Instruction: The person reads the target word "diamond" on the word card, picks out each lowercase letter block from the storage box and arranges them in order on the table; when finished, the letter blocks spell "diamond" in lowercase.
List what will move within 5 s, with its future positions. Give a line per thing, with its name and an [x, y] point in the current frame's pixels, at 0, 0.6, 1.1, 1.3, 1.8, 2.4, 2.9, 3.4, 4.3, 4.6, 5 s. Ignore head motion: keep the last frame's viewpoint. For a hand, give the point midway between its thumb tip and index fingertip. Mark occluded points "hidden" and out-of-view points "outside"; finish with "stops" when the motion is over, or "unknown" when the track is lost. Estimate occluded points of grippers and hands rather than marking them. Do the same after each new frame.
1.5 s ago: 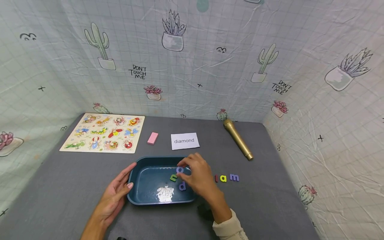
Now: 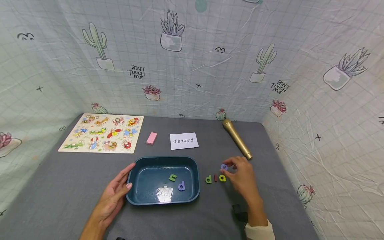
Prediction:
purple letter o block: [224, 167] [237, 171] [245, 174] stops
right hand: [221, 169] [234, 172] [243, 176] [243, 177] [242, 179] [237, 167] [215, 168] [190, 172] [172, 178] stops

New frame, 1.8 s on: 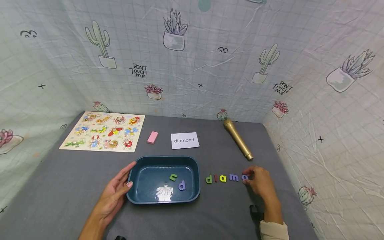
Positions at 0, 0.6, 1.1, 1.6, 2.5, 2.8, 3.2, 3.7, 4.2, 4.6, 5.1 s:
green letter n block: [173, 177] [173, 177] [173, 177] [173, 177] [173, 177] [173, 177] [173, 178] [173, 180] [171, 178] [171, 175] [180, 171]
right hand: [243, 179] [238, 168] [216, 169] [191, 172] [173, 178] [170, 179] [171, 179] [170, 183] [169, 180] [169, 177] [178, 173]

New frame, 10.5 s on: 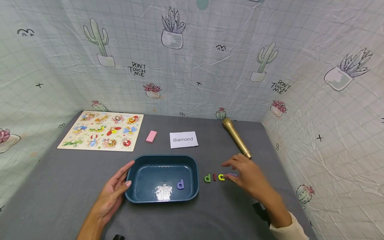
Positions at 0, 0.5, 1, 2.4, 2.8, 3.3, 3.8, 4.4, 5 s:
purple letter d block: [181, 185] [181, 185] [181, 185] [180, 184] [178, 182] [180, 177] [187, 173] [200, 169] [217, 168]
right hand: [222, 173] [201, 178] [184, 181] [177, 186] [176, 185] [178, 179] [184, 177] [199, 172] [217, 171]

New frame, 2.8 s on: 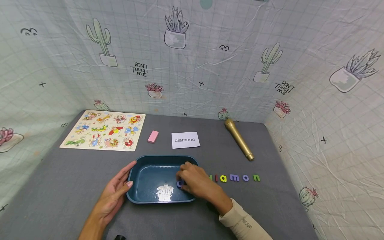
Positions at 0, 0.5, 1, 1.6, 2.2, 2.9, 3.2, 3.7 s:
purple letter d block: [180, 183] [182, 178] [189, 174] [202, 171] [219, 170] [242, 173] [252, 174] [262, 174]
right hand: [178, 186] [180, 180] [186, 178] [201, 173] [219, 172] [241, 176] [252, 176] [261, 177]

